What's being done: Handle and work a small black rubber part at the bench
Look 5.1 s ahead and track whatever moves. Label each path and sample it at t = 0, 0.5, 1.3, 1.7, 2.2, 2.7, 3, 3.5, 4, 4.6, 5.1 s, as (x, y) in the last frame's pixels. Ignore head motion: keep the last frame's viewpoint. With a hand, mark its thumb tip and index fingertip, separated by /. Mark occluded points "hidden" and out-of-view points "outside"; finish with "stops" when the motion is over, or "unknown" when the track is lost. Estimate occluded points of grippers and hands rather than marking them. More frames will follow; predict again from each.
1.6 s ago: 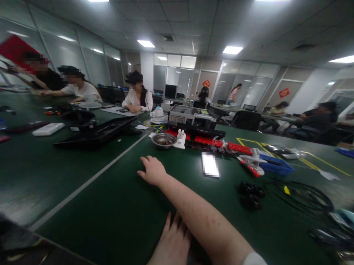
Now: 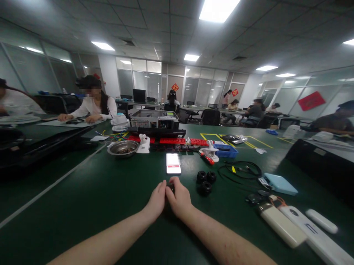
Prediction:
black round rubber part: (171, 188) (168, 187) (168, 186) (168, 186) (172, 184) (170, 184) (168, 183) (168, 185) (168, 182) (165, 186) (165, 183)
left hand: (167, 180)/(170, 191) (162, 176)/(166, 184) (168, 177)/(169, 184) (174, 187)/(173, 182) (169, 179)/(170, 182) (166, 176)/(170, 180) (167, 177)/(168, 180) (164, 175)/(169, 178) (171, 181)/(168, 176) (162, 173)/(168, 180) (170, 183)/(169, 175)
right hand: (168, 187)/(169, 186) (167, 190)/(165, 184) (171, 190)/(173, 174) (176, 180)/(175, 193) (173, 184)/(172, 178) (171, 189)/(170, 179) (172, 186)/(172, 178) (171, 188)/(169, 180) (176, 180)/(173, 188) (171, 192)/(166, 180) (174, 181)/(174, 192)

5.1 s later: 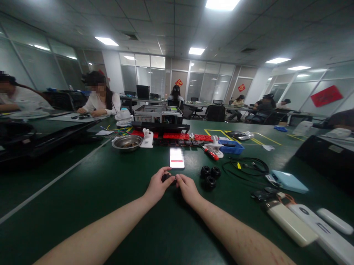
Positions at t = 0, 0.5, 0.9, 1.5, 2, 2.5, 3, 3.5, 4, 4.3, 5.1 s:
black round rubber part: (168, 177) (167, 183) (170, 180) (168, 184) (171, 179) (167, 182) (170, 183) (169, 180) (171, 183) (170, 184) (169, 181)
left hand: (173, 176)/(172, 169) (169, 167)/(171, 178) (169, 170)/(170, 177) (169, 169)/(173, 177) (171, 172)/(172, 175) (167, 168)/(171, 177) (171, 173)/(173, 176) (170, 174)/(172, 173) (171, 173)/(174, 176) (171, 174)/(173, 175) (170, 170)/(172, 177)
right hand: (177, 175)/(177, 186) (174, 189)/(165, 178) (177, 176)/(177, 184) (172, 187)/(165, 181) (173, 183)/(174, 174) (172, 188)/(166, 177) (172, 182)/(173, 183) (174, 178)/(175, 185) (169, 186)/(171, 183) (168, 188)/(170, 181) (175, 185)/(169, 172)

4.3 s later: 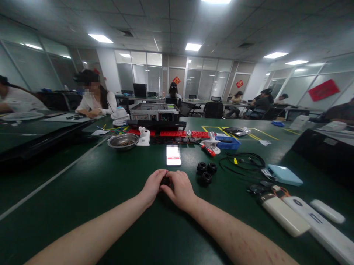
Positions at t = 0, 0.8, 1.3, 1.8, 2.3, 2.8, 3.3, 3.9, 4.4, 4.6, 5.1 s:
black round rubber part: (165, 181) (164, 177) (164, 175) (165, 177) (166, 173) (167, 177) (166, 176) (169, 176) (166, 175) (167, 176) (163, 174)
right hand: (163, 185)/(165, 178) (171, 181)/(165, 169) (168, 177)/(170, 183) (168, 183)/(166, 169) (168, 179)/(170, 179) (169, 181)/(166, 171) (170, 175)/(170, 177) (167, 184)/(167, 169) (170, 176)/(170, 178) (169, 182)/(166, 172) (169, 175)/(171, 182)

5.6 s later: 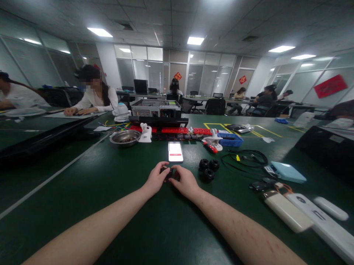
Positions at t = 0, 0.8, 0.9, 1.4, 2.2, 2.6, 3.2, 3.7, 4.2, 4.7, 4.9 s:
left hand: (169, 168)/(170, 165) (168, 166)/(168, 163) (167, 166)/(167, 163) (167, 164)/(168, 162) (167, 173)/(168, 161) (169, 166)/(168, 162) (170, 173)/(170, 160) (165, 162)/(168, 164) (175, 174)/(174, 168) (170, 165)/(171, 172) (171, 168)/(171, 170)
right hand: (171, 180)/(171, 168) (170, 181)/(167, 168) (168, 180)/(170, 166) (171, 175)/(170, 169) (170, 174)/(173, 179) (173, 176)/(169, 165) (173, 171)/(174, 178) (172, 175)/(169, 163) (175, 168)/(174, 174) (170, 181)/(168, 169) (172, 172)/(173, 168)

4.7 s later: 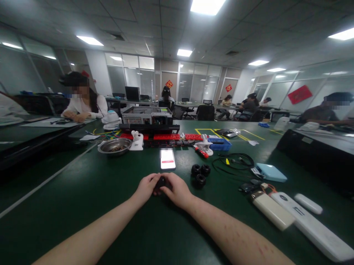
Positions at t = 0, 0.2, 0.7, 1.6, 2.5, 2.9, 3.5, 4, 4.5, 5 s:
left hand: (161, 173)/(163, 180) (162, 176)/(163, 178) (162, 174)/(161, 180) (159, 171)/(163, 183) (164, 179)/(164, 183) (163, 178)/(162, 178) (160, 173)/(160, 180) (163, 179)/(163, 175) (162, 176)/(161, 176) (165, 180)/(164, 174)
right hand: (162, 190)/(160, 177) (164, 180)/(165, 176) (162, 184)/(166, 186) (166, 183)/(163, 169) (167, 178)/(163, 173) (170, 176)/(169, 166) (166, 182)/(164, 173) (167, 176)/(167, 182) (165, 181)/(164, 172) (168, 175)/(167, 181)

